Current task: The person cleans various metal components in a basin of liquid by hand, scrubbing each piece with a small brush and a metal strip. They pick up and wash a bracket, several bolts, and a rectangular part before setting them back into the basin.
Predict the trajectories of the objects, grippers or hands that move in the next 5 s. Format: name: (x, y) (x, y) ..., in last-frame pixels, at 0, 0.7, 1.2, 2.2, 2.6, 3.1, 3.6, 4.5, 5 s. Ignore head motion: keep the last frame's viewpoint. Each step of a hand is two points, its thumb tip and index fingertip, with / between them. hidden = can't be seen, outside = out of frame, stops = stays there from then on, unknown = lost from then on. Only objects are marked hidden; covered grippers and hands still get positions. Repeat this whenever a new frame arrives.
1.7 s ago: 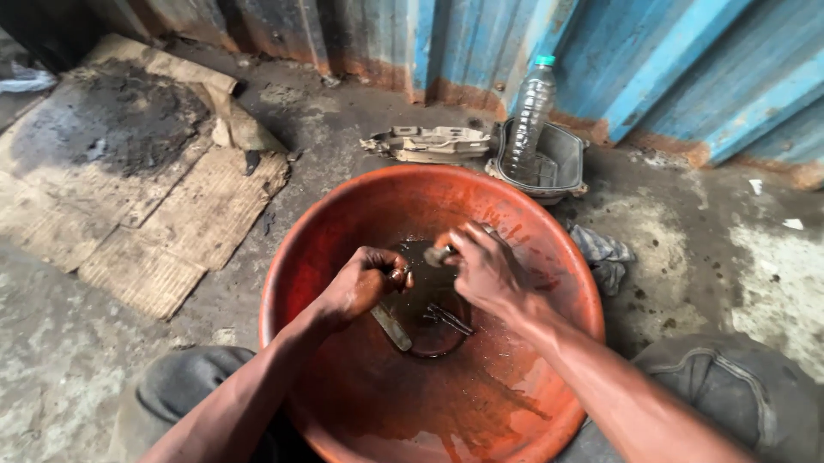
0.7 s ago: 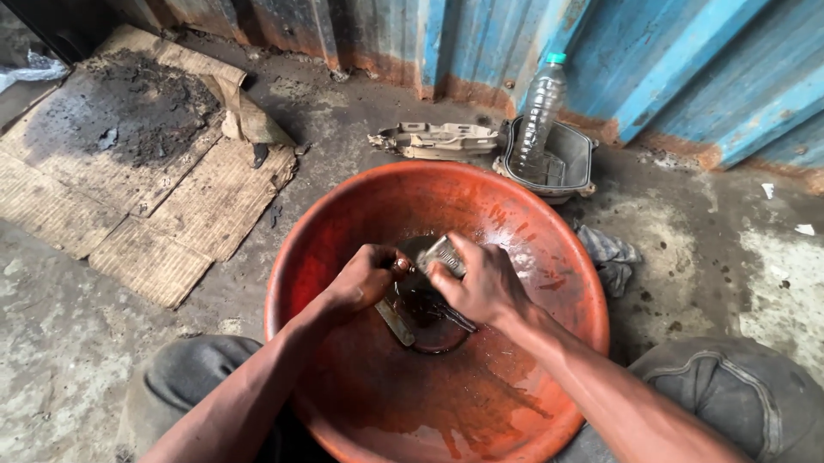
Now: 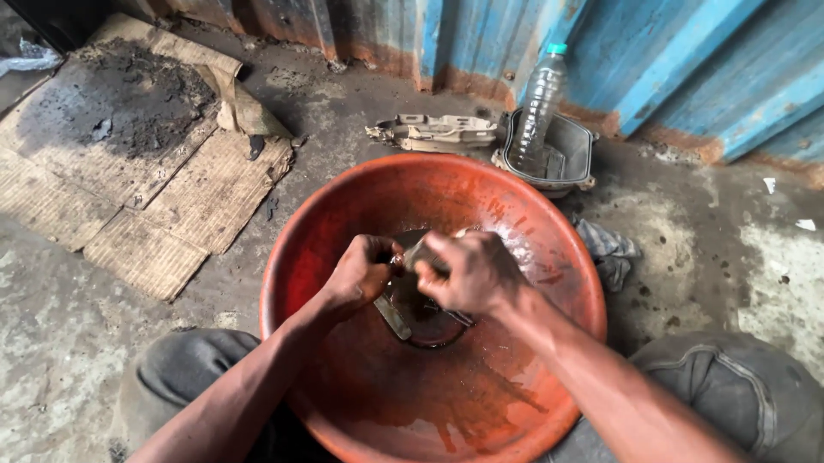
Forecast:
small flat scrubbing brush: (424, 255) (431, 244) (437, 236) (418, 253) (423, 243) (419, 260) (418, 259) (409, 256) (424, 265)
left hand: (394, 264)/(401, 264) (399, 245)/(402, 267) (394, 247)/(393, 272) (397, 250)/(401, 267) (403, 255)/(408, 273) (398, 261)/(406, 277) (395, 251)/(401, 268) (397, 264)/(408, 271) (404, 256)/(407, 279)
right hand: (426, 267)/(434, 255) (427, 254)/(437, 224) (437, 247)/(450, 236) (416, 264)/(430, 250) (424, 254)/(428, 246) (420, 283)/(420, 246) (416, 276)/(418, 242) (418, 259)/(414, 247) (452, 259)/(429, 249)

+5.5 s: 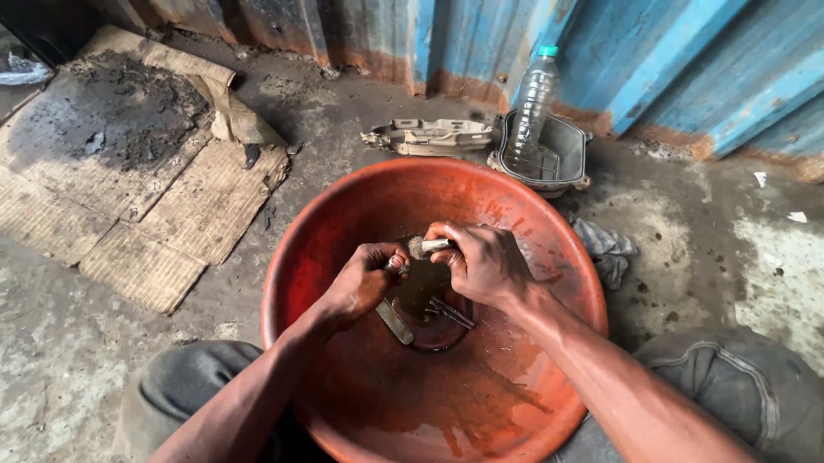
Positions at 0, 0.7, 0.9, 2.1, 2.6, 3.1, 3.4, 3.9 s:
small flat scrubbing brush: (430, 246) (451, 236) (453, 241) (423, 248) (434, 252) (426, 251) (443, 240) (414, 260)
left hand: (406, 257)/(406, 277) (396, 238)/(400, 258) (401, 241)/(404, 266) (417, 275)/(422, 272) (400, 270)/(409, 270) (399, 266)/(415, 270) stops
right hand: (447, 248)/(432, 229) (469, 248)/(462, 223) (473, 256)/(467, 237) (435, 253)/(422, 247) (456, 249)/(436, 248) (439, 251)/(427, 252) (457, 237)/(440, 233) (439, 256)/(419, 249)

